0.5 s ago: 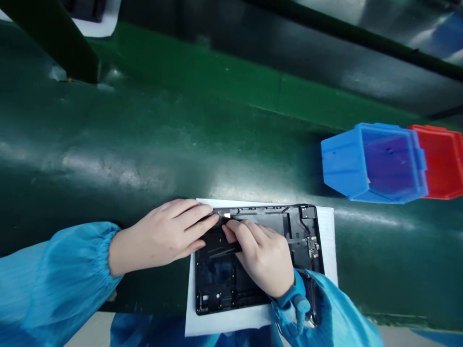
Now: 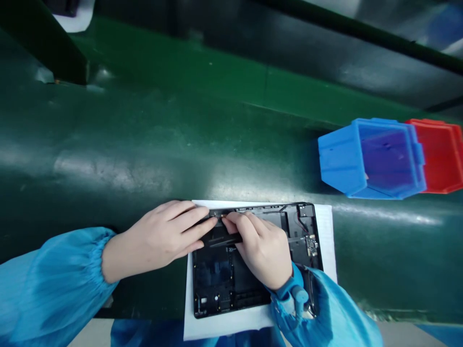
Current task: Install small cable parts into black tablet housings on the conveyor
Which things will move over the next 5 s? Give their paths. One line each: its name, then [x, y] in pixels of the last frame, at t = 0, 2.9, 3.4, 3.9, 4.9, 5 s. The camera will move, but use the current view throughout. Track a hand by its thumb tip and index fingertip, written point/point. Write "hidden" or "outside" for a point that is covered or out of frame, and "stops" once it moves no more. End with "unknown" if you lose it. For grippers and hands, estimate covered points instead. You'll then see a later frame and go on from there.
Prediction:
black tweezers: [233, 240] hidden hidden [299, 216] stops

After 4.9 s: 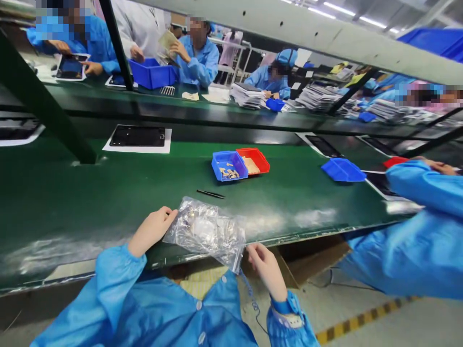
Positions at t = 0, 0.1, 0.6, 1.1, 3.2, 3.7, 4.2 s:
large clear plastic bag: [208, 232] [208, 231] [203, 226] [203, 225] [219, 237] [351, 284] [323, 275]
small clear plastic bag: hidden hidden [211, 223] [207, 224] [268, 209] stops
bunch of small cable parts: hidden hidden [212, 222] [208, 223] [271, 200] stops
left hand: [177, 211]/[175, 215] [181, 213]/[178, 220] [174, 214]/[177, 196] [172, 222]/[185, 202] unknown
right hand: [248, 245]/[249, 254] [241, 240]/[239, 240] [221, 223]/[219, 214] [211, 224]/[214, 214] [267, 254]/[255, 247] [370, 306]/[368, 306] [347, 279]/[353, 281]

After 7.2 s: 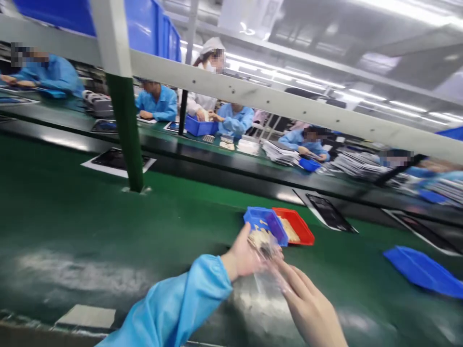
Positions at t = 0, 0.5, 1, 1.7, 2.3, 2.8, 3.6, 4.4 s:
small clear plastic bag: [267, 254] [255, 233] [267, 238] [253, 240] [249, 243] [236, 239] [211, 221] [226, 240]
bunch of small cable parts: [262, 243] [250, 225] [259, 232] [250, 241] [248, 242] [237, 238] [262, 226] [261, 232]
left hand: [245, 222]/[276, 242] [242, 214]/[257, 217] [254, 222]/[255, 215] [251, 223]/[256, 233] [253, 227]/[258, 234] [239, 215]/[240, 229] [200, 204]/[202, 210] [228, 214]/[228, 195]
right hand: [286, 282]/[266, 265] [260, 255]/[271, 235] [261, 245]/[281, 228] [252, 250]/[254, 235] [250, 251]/[247, 238] [248, 245]/[243, 241] [266, 230]/[269, 230] [237, 238]/[238, 231]

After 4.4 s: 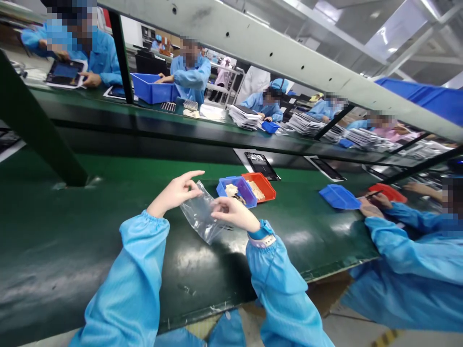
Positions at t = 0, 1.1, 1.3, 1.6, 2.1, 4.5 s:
small clear plastic bag: [203, 214] [229, 198] [392, 268] hidden hidden hidden
black tweezers: [220, 228] [220, 228] [220, 228] [220, 228] [222, 230] [254, 243]
left hand: [201, 189]/[200, 169] [207, 206]/[209, 167] unknown
right hand: [213, 211]/[213, 203] [248, 217]/[254, 191] [364, 268]/[382, 264] unknown

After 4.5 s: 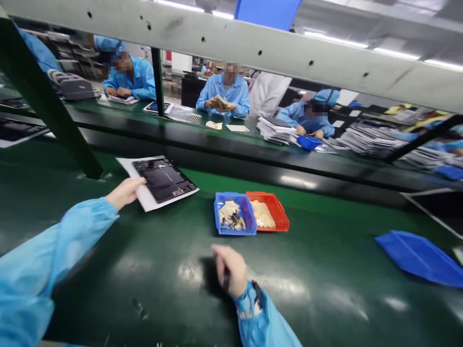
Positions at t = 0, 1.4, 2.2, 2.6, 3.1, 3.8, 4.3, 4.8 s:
black tweezers: [226, 278] [213, 239] [214, 244] [213, 244] [279, 224] [215, 242] [211, 244] [268, 252]
black tablet housing: [164, 178] [158, 250] stops
white protective sheet: [153, 191] [148, 282] stops
small flex cable part: hidden [203, 233] [200, 233] [200, 233] [202, 235] [200, 235] [200, 233] [200, 209]
left hand: [144, 187]/[146, 182] [201, 233]/[202, 231] [196, 233]/[200, 236] [196, 235]/[199, 237] [196, 235]/[201, 235] [197, 235]/[199, 234] [195, 233]/[198, 236] [200, 206]/[201, 209]
right hand: [221, 250]/[213, 244] [205, 234]/[206, 237] [203, 233]/[198, 229] [202, 233]/[197, 231] [271, 222]/[270, 221] [202, 238]/[200, 238] [202, 238]/[198, 238] [254, 234]/[263, 224]

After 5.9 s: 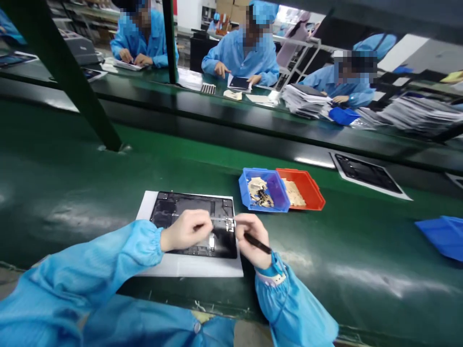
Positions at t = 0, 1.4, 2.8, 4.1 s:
black tweezers: [255, 242] [242, 229] [186, 198] [184, 202]
small flex cable part: [223, 220] [213, 225] [163, 205] [160, 208]
left hand: [213, 226]/[205, 238] [201, 210]/[201, 226] [157, 204]/[156, 207] [152, 208]/[150, 212]
right hand: [240, 236]/[235, 218] [233, 225]/[230, 223] [177, 195]/[179, 198] [169, 203]/[172, 206]

